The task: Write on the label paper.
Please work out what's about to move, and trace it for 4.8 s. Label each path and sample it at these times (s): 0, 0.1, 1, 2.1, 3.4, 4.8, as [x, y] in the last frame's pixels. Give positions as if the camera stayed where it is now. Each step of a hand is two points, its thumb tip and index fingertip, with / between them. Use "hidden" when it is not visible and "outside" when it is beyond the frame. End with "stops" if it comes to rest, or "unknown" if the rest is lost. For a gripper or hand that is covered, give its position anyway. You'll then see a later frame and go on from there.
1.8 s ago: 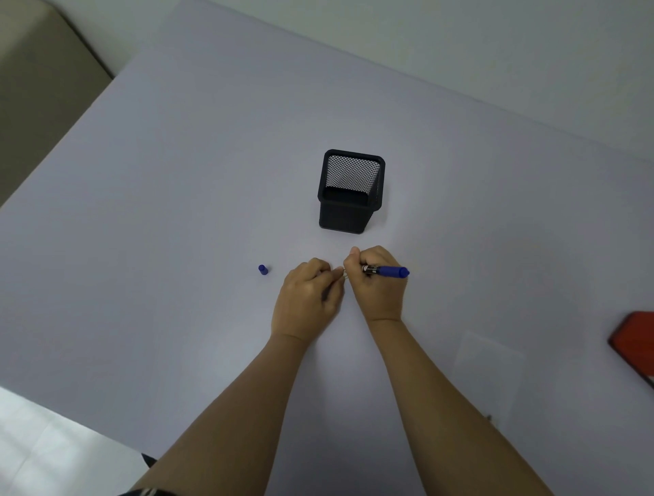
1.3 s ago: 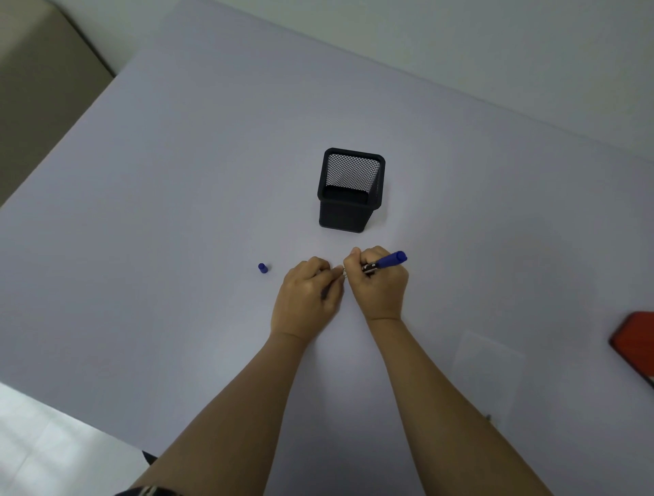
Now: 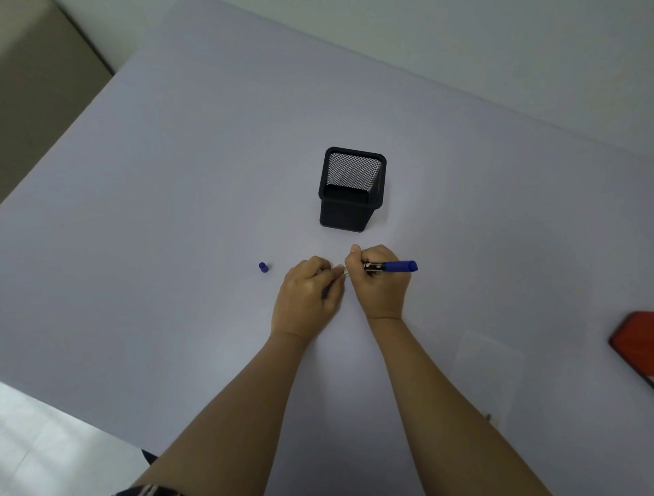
blue marker pen: [385, 267] [387, 267] [383, 263] [393, 261] [488, 297] [459, 286]
small blue pen cap: [264, 267] [264, 267] [264, 267] [264, 267] hidden [384, 291]
left hand: [339, 276]/[338, 274] [339, 275]/[338, 273] [339, 275]/[338, 273] [339, 274]/[338, 270] [267, 278]/[274, 269] [369, 266]/[379, 308]
right hand: [359, 247]/[360, 270] [360, 246]/[360, 269] [360, 247]/[362, 271] [370, 243]/[364, 263] [480, 269]/[469, 294] [431, 261]/[441, 295]

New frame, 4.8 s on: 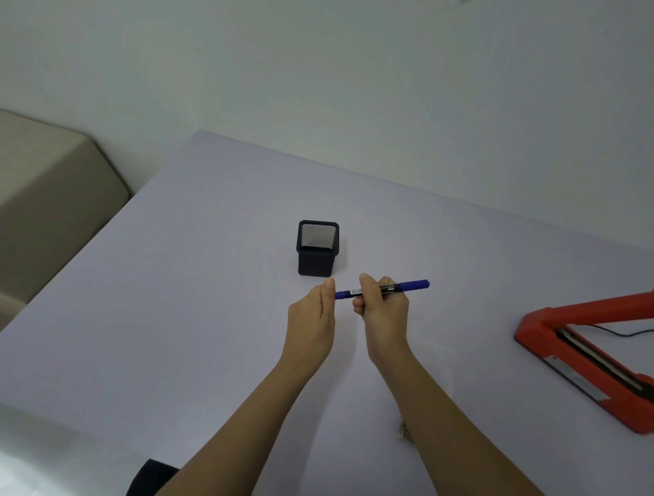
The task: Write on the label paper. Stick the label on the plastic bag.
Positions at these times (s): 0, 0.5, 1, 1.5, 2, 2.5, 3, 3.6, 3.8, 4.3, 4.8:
blue marker pen: [382, 289] [358, 264] [316, 237] [322, 241] stops
small blue pen cap: [338, 296] [324, 277] hidden hidden hidden hidden hidden hidden hidden hidden hidden
small white written label: [322, 304] [322, 304] [322, 304] [322, 304] [322, 304] [324, 302] [338, 294] [343, 306] [341, 307] [304, 288] [292, 305]
white label backing strip: hidden hidden hidden hidden hidden hidden hidden hidden [355, 307] [328, 302] [310, 308]
left hand: [327, 279]/[336, 306] [312, 261]/[319, 291] [294, 240]/[296, 245] [294, 274]/[296, 267] [308, 317]/[309, 313] [306, 315]/[312, 306] [325, 295]/[325, 279] [325, 307]/[331, 295] [323, 307]/[330, 298] [287, 286]/[292, 279] [282, 301]/[285, 297]
right hand: [363, 275]/[368, 291] [401, 237]/[384, 245] [317, 217]/[322, 222] [359, 252]/[358, 248] [331, 313]/[328, 299] [325, 301]/[330, 298] [342, 295]/[345, 292] [350, 307]/[354, 299] [350, 309]/[351, 294] [340, 306]/[339, 302] [322, 305]/[332, 298]

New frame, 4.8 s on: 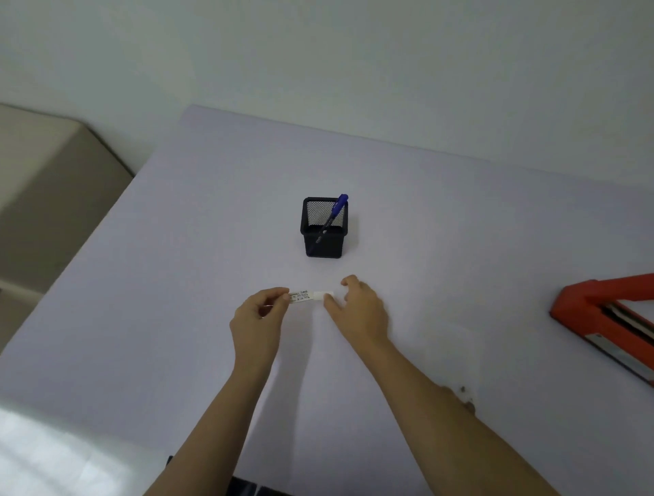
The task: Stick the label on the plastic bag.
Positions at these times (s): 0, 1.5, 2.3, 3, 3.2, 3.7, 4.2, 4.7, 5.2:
small white written label: [299, 297] [457, 351] [458, 353] [450, 353] [450, 354] [449, 352] [454, 351] [453, 329] [451, 186]
clear plastic bag of dried pieces: [455, 380] [455, 380] [455, 380] [455, 380] [455, 380] [455, 380] [455, 380] [451, 359] [448, 209]
left hand: [288, 294]/[291, 288] [444, 342]/[443, 338] [435, 357]/[441, 350] [438, 361]/[437, 350] [433, 362]/[435, 350] [434, 362]/[442, 348] [442, 351]/[436, 322] [436, 352]/[421, 323] [439, 203]/[422, 188]
right hand: [333, 292]/[343, 284] [466, 353]/[478, 346] [469, 355]/[466, 346] [471, 370]/[457, 352] [472, 374]/[458, 353] [473, 370]/[461, 350] [475, 363]/[475, 339] [456, 372]/[478, 341] [454, 212]/[474, 192]

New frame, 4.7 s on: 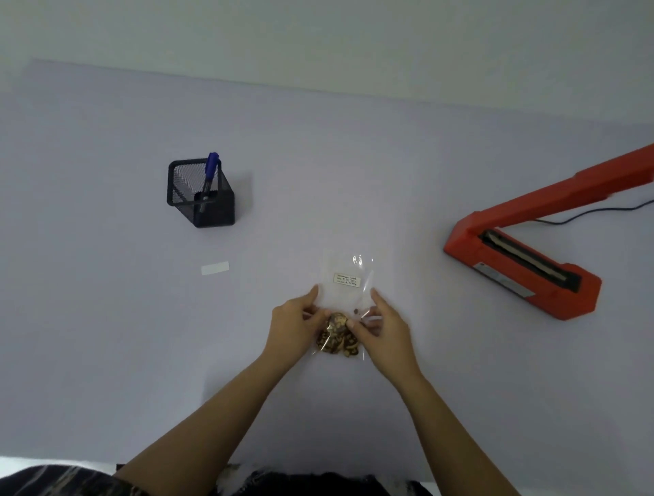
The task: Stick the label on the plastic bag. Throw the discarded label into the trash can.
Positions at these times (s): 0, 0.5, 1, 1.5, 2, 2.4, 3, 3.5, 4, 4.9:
blue marker pen: [207, 183] [207, 183] [207, 183] [207, 183] [232, 150] [309, 69] stops
small white written label: [346, 280] [339, 131] [346, 109] stops
white label backing strip: [215, 268] [215, 268] [215, 268] [215, 268] [215, 268] [216, 267] [219, 264] [221, 263] [220, 266] [90, 411]
clear plastic bag of dried pieces: [342, 310] [337, 157] [342, 132] stops
black mesh pen holder: [201, 192] [201, 192] [201, 192] [201, 192] [232, 166] [304, 94] [307, 78] [300, 84] stops
left hand: [327, 306]/[315, 280] [324, 151]/[310, 137] [329, 119]/[327, 127] [288, 121]/[268, 96] [248, 155]/[211, 120] [325, 80]/[285, 47] [319, 62]/[280, 48] [224, 264]/[228, 255] [219, 270]/[216, 259] [68, 405]/[72, 405]
right hand: [348, 321]/[371, 287] [342, 159]/[364, 135] [347, 131]/[369, 117] [345, 163]/[351, 157] [321, 192]/[333, 172] [323, 194]/[333, 173] [327, 194]/[337, 171] [327, 198]/[337, 176] [322, 199]/[334, 175] [179, 355]/[180, 334]

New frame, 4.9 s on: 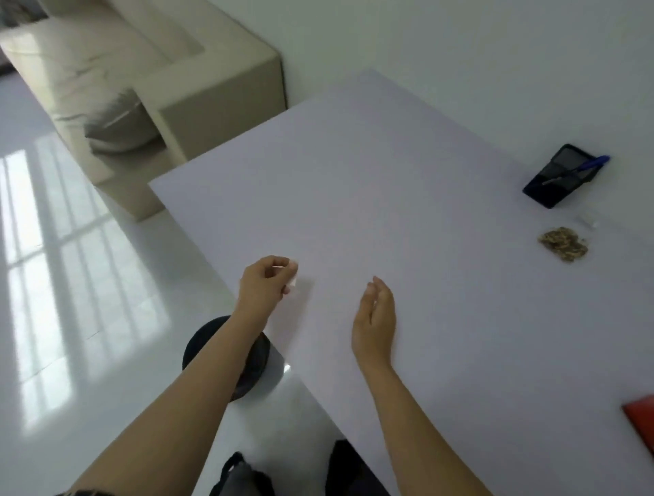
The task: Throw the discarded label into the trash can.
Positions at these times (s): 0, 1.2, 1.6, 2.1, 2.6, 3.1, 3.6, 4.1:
white label backing strip: [291, 279] [219, 362] [202, 365] hidden hidden hidden hidden hidden
red heat sealer: [642, 421] [642, 421] [642, 421] [642, 421] [642, 421] outside outside outside
left hand: [288, 265]/[286, 267] [217, 360]/[218, 361] [192, 356]/[198, 353] [118, 308]/[140, 312] [514, 326]/[506, 280] outside outside outside
right hand: [361, 292]/[364, 279] [254, 359]/[267, 345] [233, 354]/[248, 338] [182, 319]/[208, 289] [600, 405]/outside outside outside outside

